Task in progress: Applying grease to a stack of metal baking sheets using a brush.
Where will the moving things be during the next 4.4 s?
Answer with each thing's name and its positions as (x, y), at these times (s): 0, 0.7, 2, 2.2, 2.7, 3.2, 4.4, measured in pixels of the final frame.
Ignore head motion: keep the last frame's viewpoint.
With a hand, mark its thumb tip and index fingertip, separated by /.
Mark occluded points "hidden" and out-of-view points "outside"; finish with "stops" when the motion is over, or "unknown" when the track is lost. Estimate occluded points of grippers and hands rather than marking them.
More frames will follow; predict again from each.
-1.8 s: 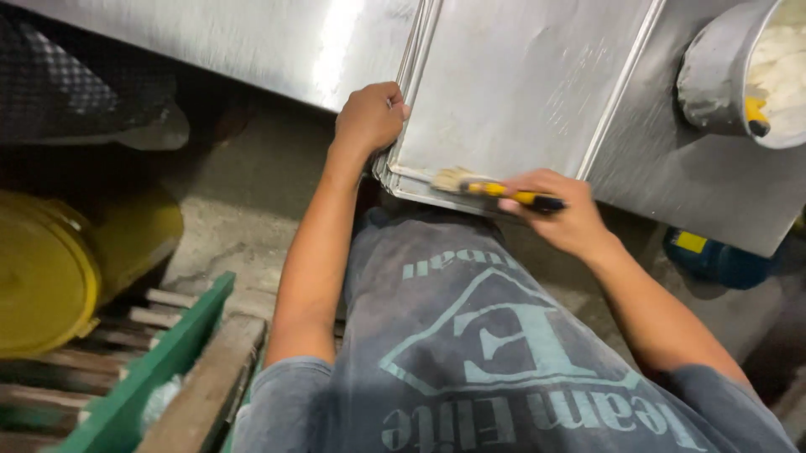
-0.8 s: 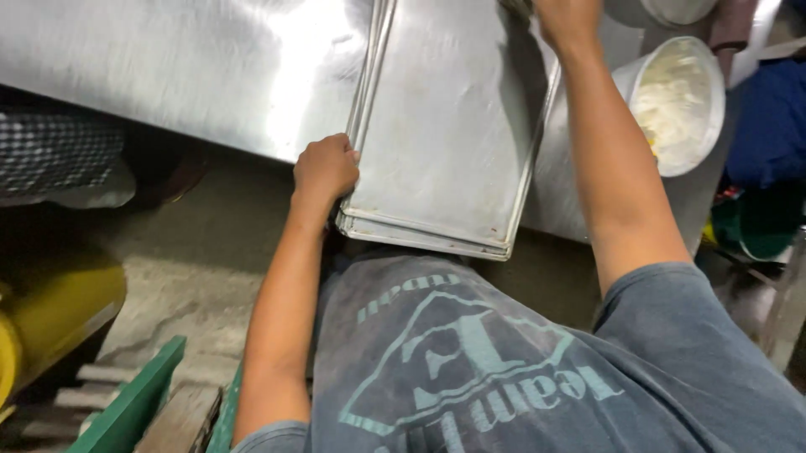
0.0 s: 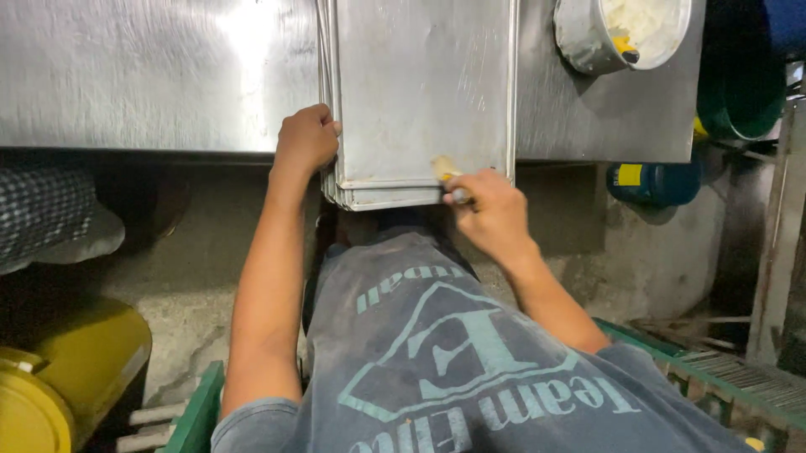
yellow and black handled brush: (452, 184) (476, 173) (502, 118) (505, 110) (391, 147) (539, 197) (404, 130)
left hand: (337, 125)/(328, 130) (340, 125)/(331, 129) (315, 113)/(304, 122) (320, 108)/(312, 121) (324, 114)/(315, 126) (325, 122)/(312, 136) (325, 150)/(313, 148)
right hand: (453, 195)/(452, 189) (477, 186)/(481, 175) unknown

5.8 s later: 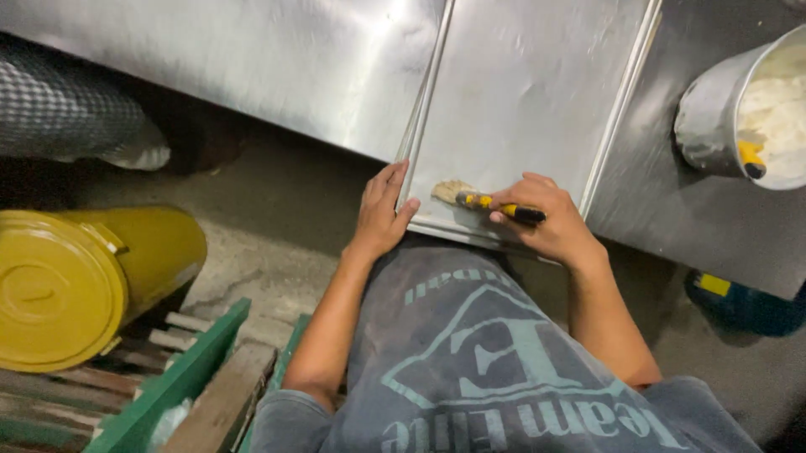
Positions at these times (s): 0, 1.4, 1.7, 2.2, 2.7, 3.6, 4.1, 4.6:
yellow and black handled brush: (486, 204) hidden (461, 162) (450, 198) (493, 28) (477, 221) (524, 24) (543, 43)
left hand: (412, 202)/(401, 163) (416, 224)/(398, 168) (422, 219)/(405, 159) (418, 227)/(408, 159) (421, 240)/(409, 173) (424, 219)/(415, 156) (419, 226)/(405, 163) (422, 216)/(404, 161)

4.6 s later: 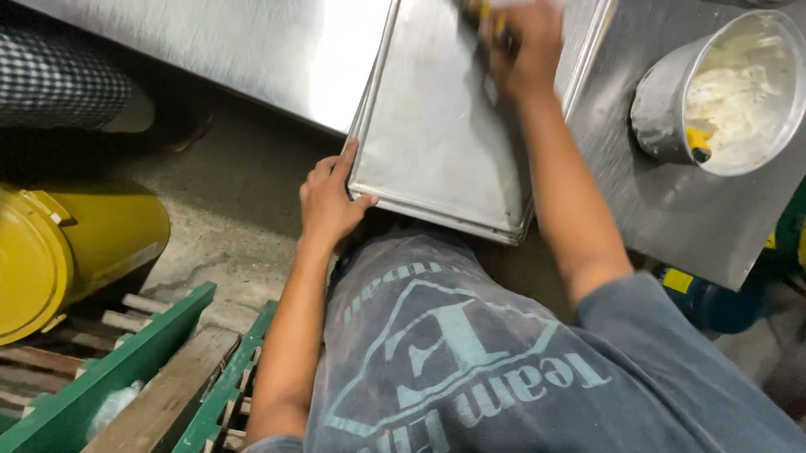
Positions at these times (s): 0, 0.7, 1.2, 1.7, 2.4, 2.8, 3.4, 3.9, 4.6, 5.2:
yellow and black handled brush: (489, 20) (488, 187) (511, 130) (534, 71) (523, 210) (594, 62) (561, 138) (527, 219) (402, 153) outside
left hand: (374, 201)/(353, 142) (430, 237)/(431, 196) (427, 228)/(421, 208) (418, 226)/(412, 213) (430, 234)/(420, 218) (430, 228)/(419, 220) (430, 221)/(420, 217) (434, 223)/(424, 209) (418, 224)/(411, 218) (421, 225)/(411, 221)
right hand: (481, 51)/(490, 49) (497, 187)/(507, 177) unknown

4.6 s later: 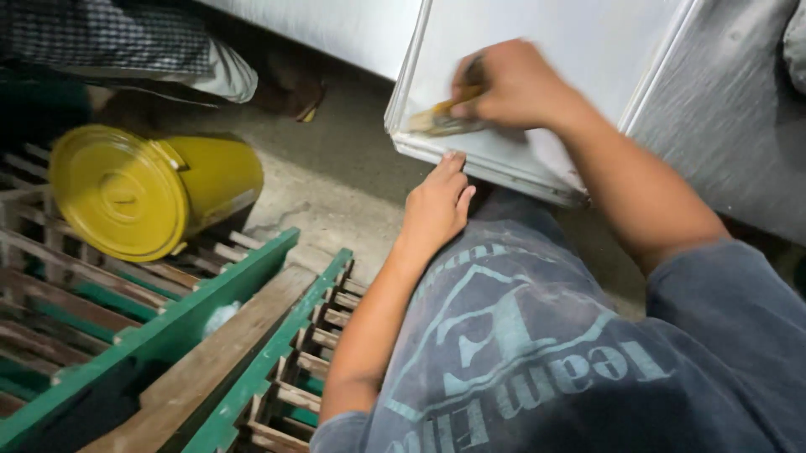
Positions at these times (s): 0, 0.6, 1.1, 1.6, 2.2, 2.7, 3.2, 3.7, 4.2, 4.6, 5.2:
yellow and black handled brush: (451, 109) outside outside (563, 154) (522, 172) (587, 68) outside (474, 89) (469, 128) (466, 164) outside
left hand: (470, 191)/(462, 184) (475, 193)/(464, 188) (458, 192)/(444, 184) (464, 195)/(451, 175) (394, 123)/(391, 110) (391, 146)/(390, 137) (387, 140)/(381, 149) (392, 143)/(386, 150) (387, 134)/(381, 142) (394, 132)/(387, 140) (385, 130)/(379, 138)
right hand: (459, 116)/(460, 98) outside outside (563, 173)/(559, 153) (524, 191)/(530, 177) (594, 82)/(600, 62) outside (470, 103)/(467, 91) unknown

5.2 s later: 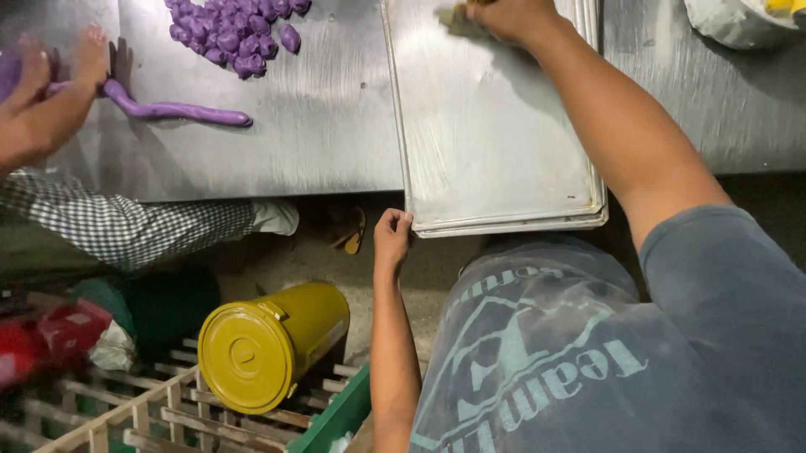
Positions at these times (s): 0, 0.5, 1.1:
yellow and black handled brush: (466, 14) (484, 168) (512, 196)
left hand: (409, 213)/(408, 222) (412, 208)/(411, 216) (426, 213)/(425, 218)
right hand: (466, 25)/(471, 19) (500, 177)/(492, 167) (521, 207)/(519, 194)

